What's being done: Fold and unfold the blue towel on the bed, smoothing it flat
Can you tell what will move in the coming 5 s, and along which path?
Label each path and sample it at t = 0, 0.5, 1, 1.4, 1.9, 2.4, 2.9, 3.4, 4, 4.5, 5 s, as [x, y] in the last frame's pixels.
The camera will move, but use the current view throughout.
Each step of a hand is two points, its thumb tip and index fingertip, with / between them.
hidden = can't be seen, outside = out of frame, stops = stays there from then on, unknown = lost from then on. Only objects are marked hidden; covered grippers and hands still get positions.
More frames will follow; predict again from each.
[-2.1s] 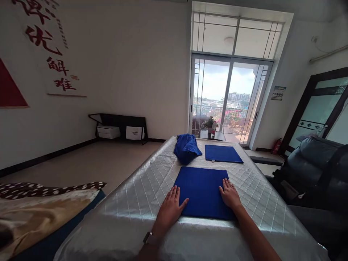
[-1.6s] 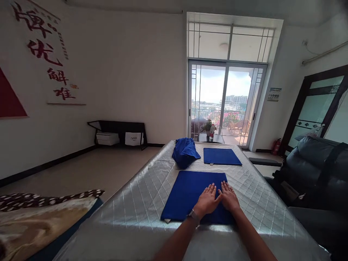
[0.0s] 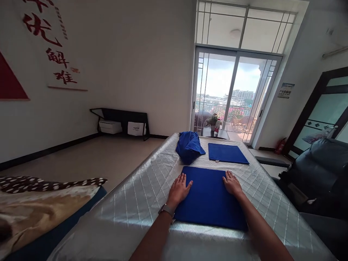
left hand: [191, 183]/[185, 176] [194, 182]/[185, 175] [232, 183]/[231, 176] [228, 181]/[226, 173] [205, 174]/[200, 168] [196, 172]/[190, 167] [195, 171]/[190, 167] unknown

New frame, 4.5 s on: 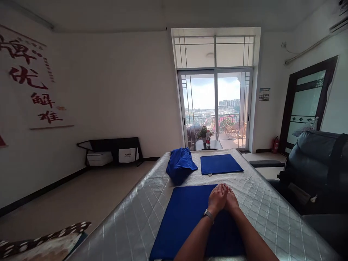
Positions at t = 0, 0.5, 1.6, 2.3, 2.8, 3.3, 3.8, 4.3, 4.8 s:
left hand: [229, 186]/[224, 183] [218, 185]/[213, 183] [186, 188]/[182, 184] [186, 189]/[184, 187] [186, 189]/[184, 187] [218, 188]/[216, 183] [216, 194]/[213, 187] [187, 194]/[183, 187] [187, 193]/[183, 187]

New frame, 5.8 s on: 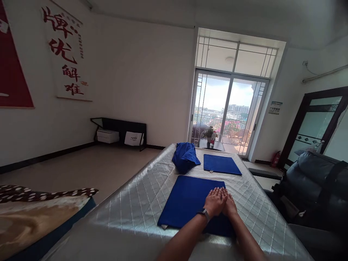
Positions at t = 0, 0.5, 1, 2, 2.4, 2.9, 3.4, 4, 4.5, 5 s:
left hand: [226, 201]/[227, 191] [206, 194]/[200, 187] [188, 193]/[182, 185] [206, 198]/[206, 193] [214, 211]/[212, 200] [185, 210]/[182, 197] [186, 210]/[181, 197] [210, 224]/[207, 207] [206, 228]/[202, 212] [174, 220]/[173, 206]
right hand: [222, 201]/[221, 190] [218, 196]/[221, 188] [219, 196]/[222, 187] [217, 208]/[221, 199] [217, 209]/[221, 199] [217, 208]/[221, 199] [218, 216]/[223, 206] stops

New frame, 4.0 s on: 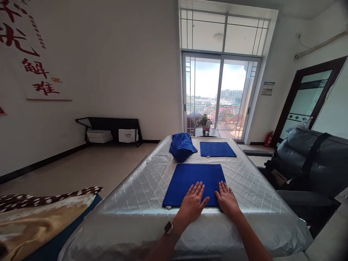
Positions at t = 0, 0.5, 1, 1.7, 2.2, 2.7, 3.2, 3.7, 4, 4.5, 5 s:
left hand: [208, 199]/[205, 186] [205, 203]/[202, 191] [177, 201]/[175, 190] [173, 201]/[171, 189] [173, 202]/[171, 189] [171, 201]/[170, 189] [172, 199]/[172, 187] [219, 182]/[216, 176] [204, 179]/[201, 173] [186, 177]/[180, 172] [184, 177]/[181, 171]
right hand: [216, 193]/[219, 184] [216, 193]/[219, 183] [216, 193]/[219, 184] [217, 193]/[220, 184] [217, 192]/[220, 183] [216, 180]/[218, 174] [216, 181]/[218, 174] [217, 182]/[217, 174] [215, 180]/[218, 173] [216, 180]/[218, 174] [214, 172]/[216, 166]

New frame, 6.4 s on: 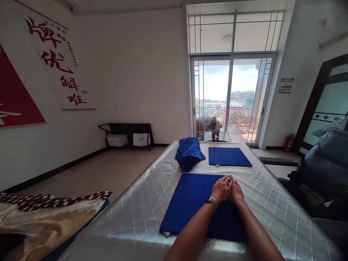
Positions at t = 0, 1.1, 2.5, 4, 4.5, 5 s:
left hand: [232, 183]/[231, 177] [193, 179]/[188, 174] stops

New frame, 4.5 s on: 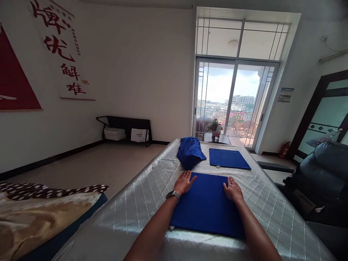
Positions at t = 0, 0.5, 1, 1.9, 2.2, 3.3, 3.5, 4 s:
left hand: [196, 178]/[191, 172] [196, 177]/[191, 172] [196, 177]/[191, 172] [201, 178]/[197, 171] [229, 189]/[227, 181] [194, 177]/[188, 172] stops
right hand: [224, 184]/[229, 178] [224, 184]/[229, 178] [223, 184]/[223, 176] [223, 184]/[227, 177] [224, 185]/[227, 178] [223, 184]/[228, 177] [223, 184]/[228, 177] [222, 192]/[228, 184]

